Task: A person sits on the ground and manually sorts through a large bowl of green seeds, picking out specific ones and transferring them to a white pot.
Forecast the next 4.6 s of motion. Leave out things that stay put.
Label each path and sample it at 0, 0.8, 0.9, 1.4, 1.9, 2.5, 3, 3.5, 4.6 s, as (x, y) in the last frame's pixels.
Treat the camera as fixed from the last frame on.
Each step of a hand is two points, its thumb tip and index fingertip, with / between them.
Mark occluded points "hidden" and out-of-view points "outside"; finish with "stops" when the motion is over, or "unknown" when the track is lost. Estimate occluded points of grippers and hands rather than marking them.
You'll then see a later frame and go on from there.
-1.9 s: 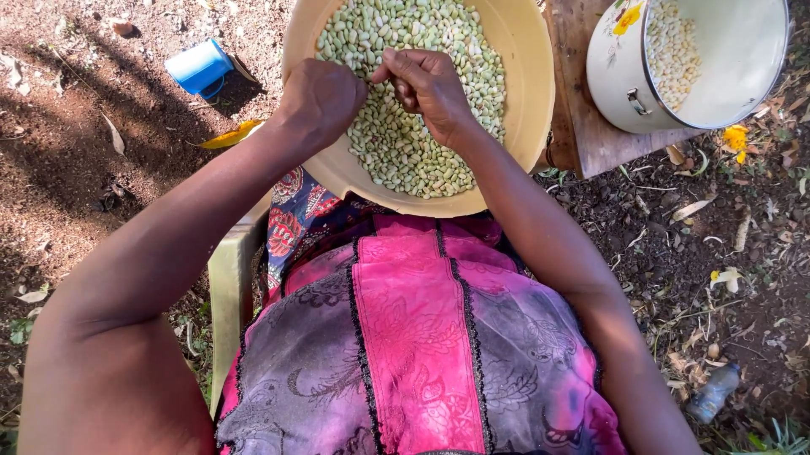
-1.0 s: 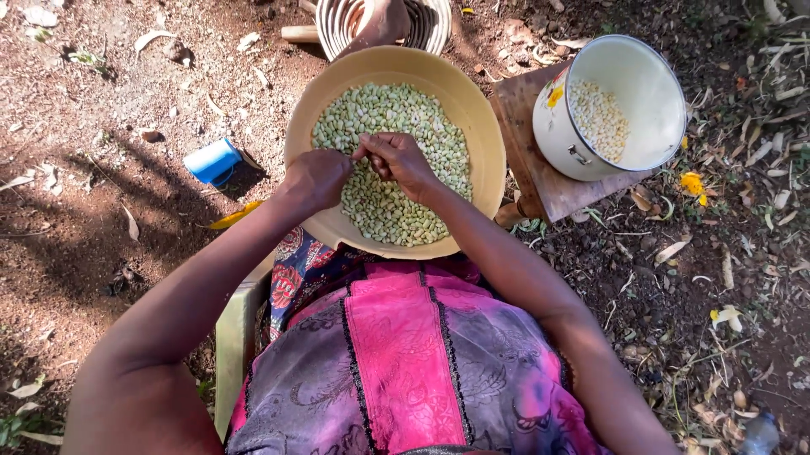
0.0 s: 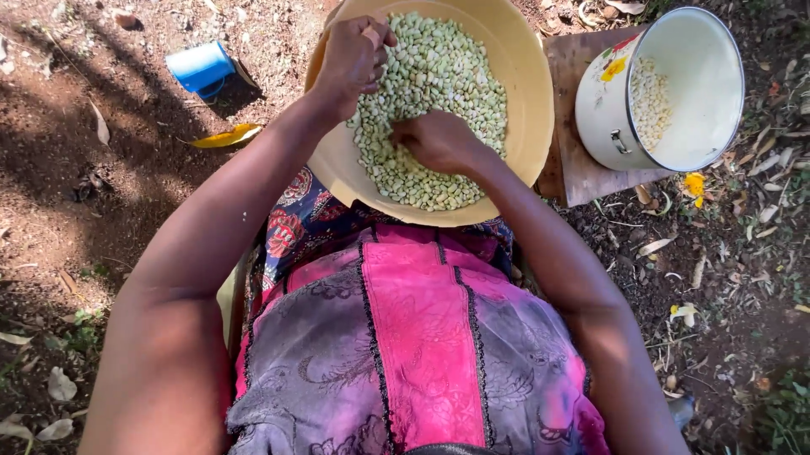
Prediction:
handful of pale seeds: hidden hidden hidden hidden (448, 77) (448, 86) (448, 92) hidden (444, 98)
left hand: (382, 32)/(391, 45) (369, 89)/(368, 94) (370, 90)/(369, 98) (376, 61)/(369, 63) (370, 85)/(377, 95) (364, 102)/(372, 96) (367, 49)/(373, 58) (395, 51)/(389, 76) (383, 122)/(393, 129)
right hand: (406, 141)/(399, 146) (401, 114)/(387, 115) (395, 116)/(387, 111) (386, 125)/(379, 118) (455, 59)/(440, 63) (409, 97)/(407, 99) (448, 90)/(434, 82) (406, 128)/(395, 122) (435, 103)/(426, 99)

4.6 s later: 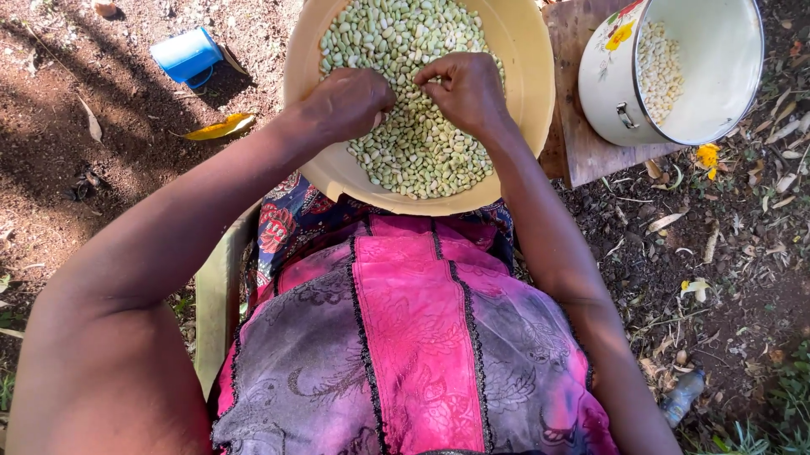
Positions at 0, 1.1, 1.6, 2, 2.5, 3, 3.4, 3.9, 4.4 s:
handful of pale seeds: (437, 80) hidden (459, 89) (446, 83) (429, 76) (411, 68) (539, 66) (678, 64) hidden
left hand: (374, 107)/(385, 114) (375, 101)/(389, 105) (390, 95)/(387, 105) (377, 99)/(386, 103) (369, 106)/(373, 115) (435, 63)/(438, 67) (447, 117)/(474, 99) (411, 133)/(433, 114) (377, 98)/(401, 70)
right hand: (428, 85)/(418, 81) (412, 90)/(403, 90) (447, 48)/(452, 82) (417, 81)/(408, 83) (409, 105)/(407, 101) (427, 50)/(406, 55) (439, 57)/(423, 67) (695, 40)/(689, 33) (612, 55)/(607, 49)

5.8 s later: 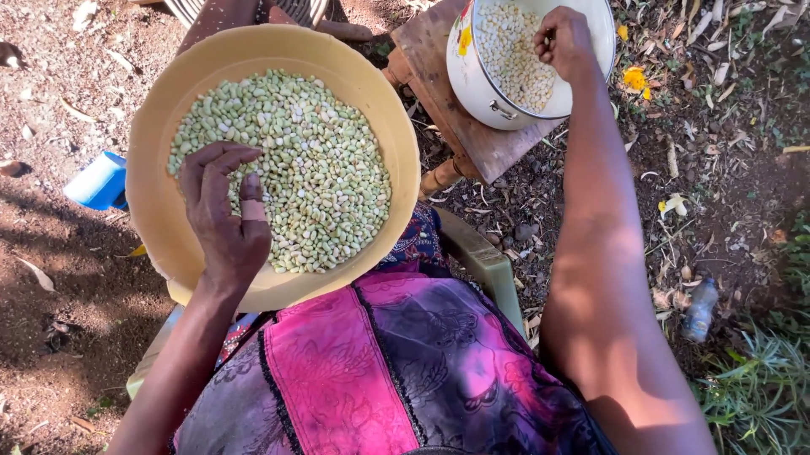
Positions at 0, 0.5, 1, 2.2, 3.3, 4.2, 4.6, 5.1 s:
left hand: (251, 180)/(255, 155) (248, 178)/(247, 150) (197, 164)/(194, 141) (270, 182)/(274, 187) (290, 183)/(292, 189) (261, 172)/(264, 169) (240, 157)/(261, 168) (276, 192)/(287, 207)
right hand: (548, 29)/(542, 25) (506, 82)/(505, 69) outside (328, 166)/(313, 166) (308, 160)/(304, 169) (301, 187)/(306, 193) (286, 156)/(289, 156) (286, 161)/(286, 158)

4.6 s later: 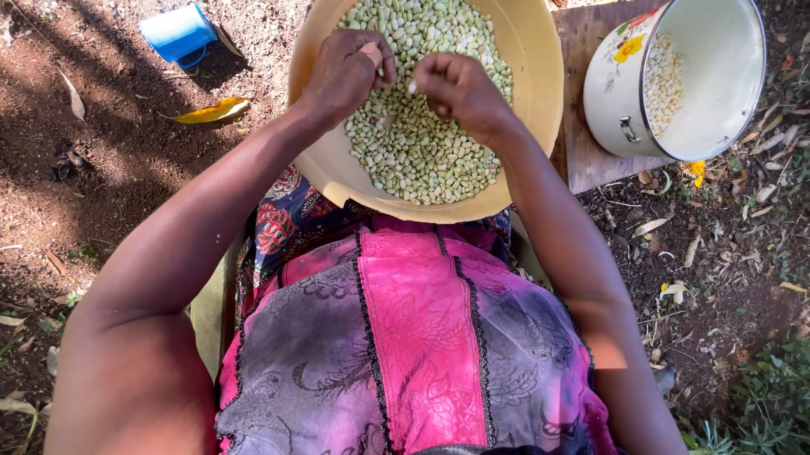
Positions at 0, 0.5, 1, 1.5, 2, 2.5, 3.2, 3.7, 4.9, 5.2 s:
handful of pale seeds: hidden (444, 80) hidden hidden hidden hidden hidden (393, 149) hidden hidden
left hand: (372, 58)/(389, 79) (369, 112)/(374, 132) (375, 105)/(376, 109) (382, 70)/(381, 74) (380, 61)/(390, 50) (371, 74)/(388, 77) (368, 143)/(384, 130) (366, 120)/(383, 122) (377, 41)/(379, 46) (382, 29)/(386, 61)
right hand: (416, 80)/(415, 82) (408, 85)/(410, 82) (394, 107)/(398, 111) (391, 105)/(385, 103) (391, 110)/(394, 115) (405, 140)/(404, 137) (397, 150)/(391, 146) (396, 160)/(387, 159) (389, 108)/(384, 105) (417, 63)/(414, 69)

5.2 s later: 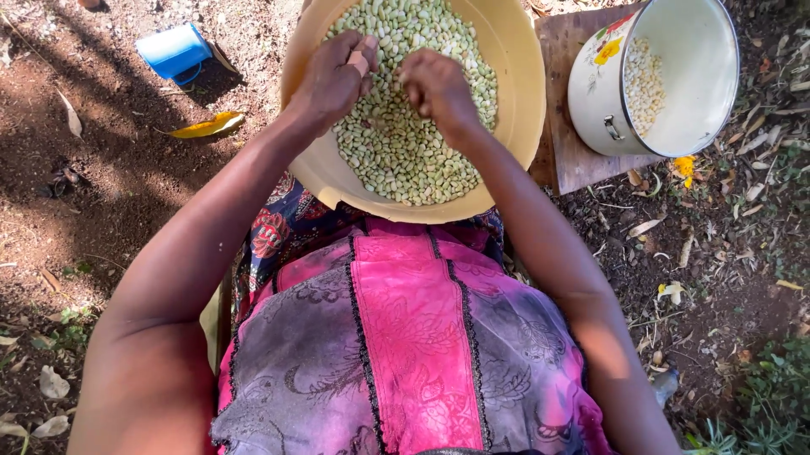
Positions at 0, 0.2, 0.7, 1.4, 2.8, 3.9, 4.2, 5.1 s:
handful of pale seeds: hidden (423, 63) (417, 97) (410, 132) hidden (404, 80) hidden hidden
left hand: (368, 39)/(373, 69) (368, 55)/(382, 75) (349, 127)/(354, 126) (350, 138)/(360, 144) (345, 40)/(363, 56) (328, 101)/(339, 115) (344, 124)/(334, 124) (339, 75)/(355, 75)
right hand: (404, 70)/(402, 76) (434, 32)/(413, 35) (392, 144)/(383, 148) (400, 148)/(407, 153) (390, 103)/(379, 109) (391, 85)/(379, 83) (381, 90)/(368, 80) (383, 113)/(381, 111)

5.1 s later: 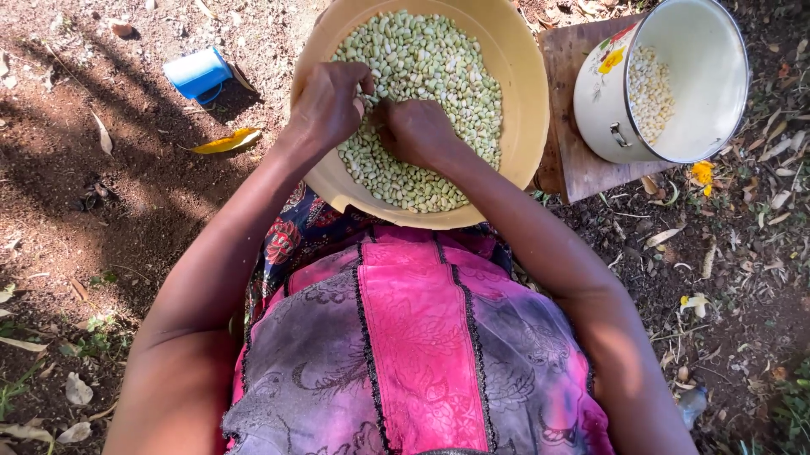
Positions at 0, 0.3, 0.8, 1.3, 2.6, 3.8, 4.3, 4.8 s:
left hand: (347, 91)/(362, 91) (345, 93)/(361, 89) (357, 107)/(364, 112) (350, 114)/(357, 123) (377, 119)/(375, 116) (362, 88)/(356, 103) (379, 114)/(372, 124) (380, 117)/(374, 123)
right hand: (390, 126)/(388, 124) (414, 75)/(414, 90) (417, 88)/(404, 83) (418, 93)/(396, 87) (393, 116)/(396, 114) (432, 70)/(419, 66) (401, 112)/(395, 110) (396, 108)/(406, 112)

